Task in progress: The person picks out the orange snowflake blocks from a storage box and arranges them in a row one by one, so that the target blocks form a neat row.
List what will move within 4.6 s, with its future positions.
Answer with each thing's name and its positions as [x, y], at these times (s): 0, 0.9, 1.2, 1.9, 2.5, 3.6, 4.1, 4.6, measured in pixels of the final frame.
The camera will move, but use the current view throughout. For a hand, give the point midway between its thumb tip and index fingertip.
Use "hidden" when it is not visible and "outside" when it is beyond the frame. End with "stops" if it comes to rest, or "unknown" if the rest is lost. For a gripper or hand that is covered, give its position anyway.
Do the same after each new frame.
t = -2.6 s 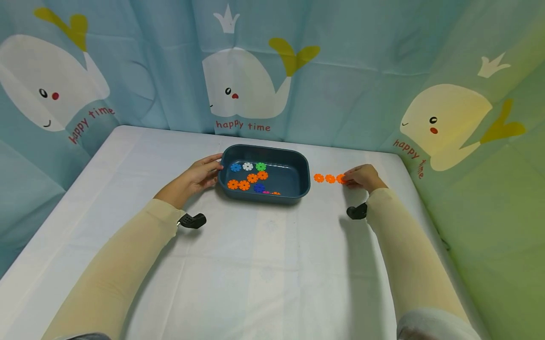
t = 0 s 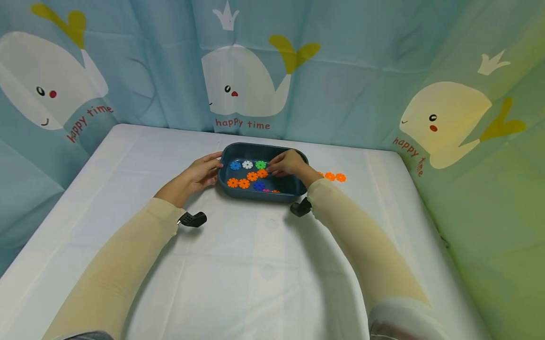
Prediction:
orange snowflake block: [262, 174] [261, 174] [261, 173] [262, 173] [266, 173] [276, 173] [281, 168] [287, 164]
right hand: [279, 167] [274, 172] [273, 173] [275, 173] [276, 173] [288, 171] [293, 167] [300, 162]

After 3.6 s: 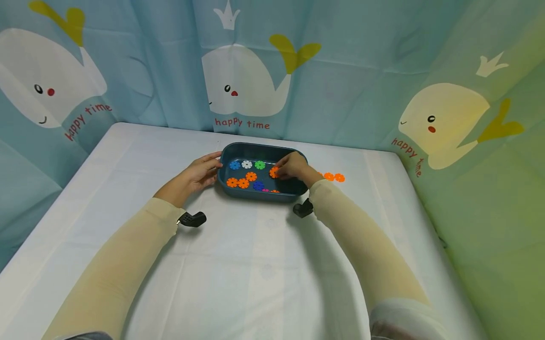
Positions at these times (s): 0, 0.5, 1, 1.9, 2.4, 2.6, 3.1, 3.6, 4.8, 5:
orange snowflake block: [275, 173] [280, 168] [287, 164] [302, 160] [312, 160] [316, 161] [329, 164] [339, 168] [351, 178] [351, 179]
right hand: [287, 171] [292, 167] [300, 162] [314, 157] [324, 158] [328, 158] [340, 161] [352, 166] [364, 177] [364, 177]

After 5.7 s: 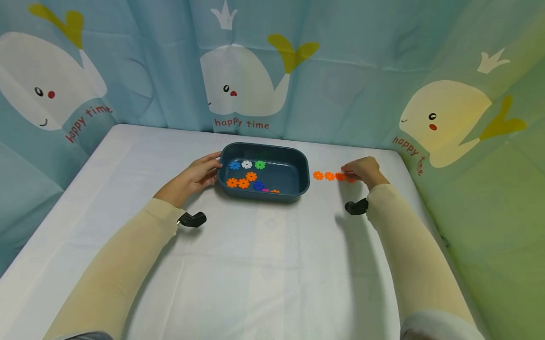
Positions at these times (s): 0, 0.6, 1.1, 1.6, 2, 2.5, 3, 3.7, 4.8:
right hand: [355, 167] [323, 154] [304, 154] [282, 162] [268, 169] [264, 173] [262, 174] [262, 176] [272, 173]

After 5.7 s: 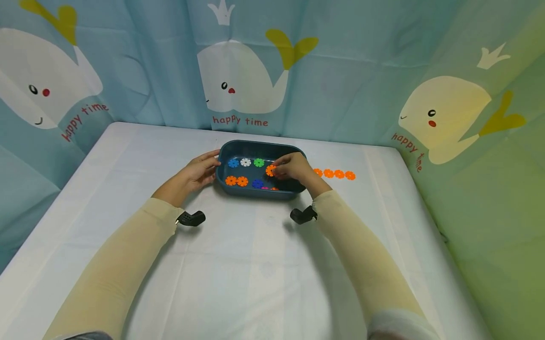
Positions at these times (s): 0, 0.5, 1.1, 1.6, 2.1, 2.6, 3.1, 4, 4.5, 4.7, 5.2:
orange snowflake block: [272, 171] [283, 167] [300, 170] [313, 175] [317, 180] stops
right hand: [284, 168] [297, 164] [314, 168] [327, 173] [332, 178] [332, 181] [332, 181] [319, 166] [316, 166] [314, 165] [295, 165]

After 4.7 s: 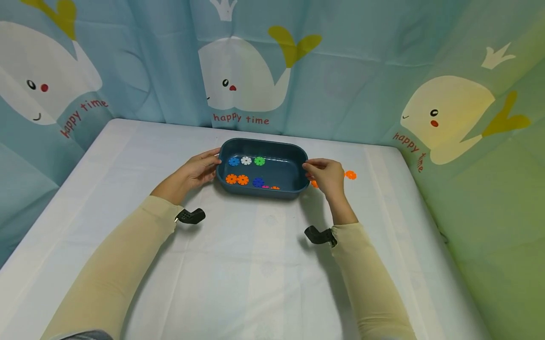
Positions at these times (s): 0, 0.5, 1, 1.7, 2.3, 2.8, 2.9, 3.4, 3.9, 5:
orange snowflake block: [243, 179] [243, 179] [243, 179] [243, 179] [241, 179] [242, 178] [242, 178] [243, 177] [245, 176] [266, 173]
right hand: [315, 164] [296, 164] [273, 167] [256, 173] [252, 177] [252, 179] [252, 179] [253, 176] [256, 175] [279, 172]

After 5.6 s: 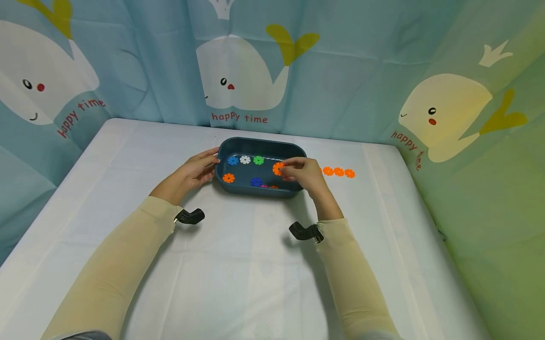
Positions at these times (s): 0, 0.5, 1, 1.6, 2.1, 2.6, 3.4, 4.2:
orange snowflake block: [278, 169] [293, 169] [304, 171] [319, 175] [325, 180] [327, 183] [327, 183] hidden
right hand: [292, 167] [307, 167] [318, 169] [335, 173] [340, 178] [342, 181] [343, 182] [331, 175]

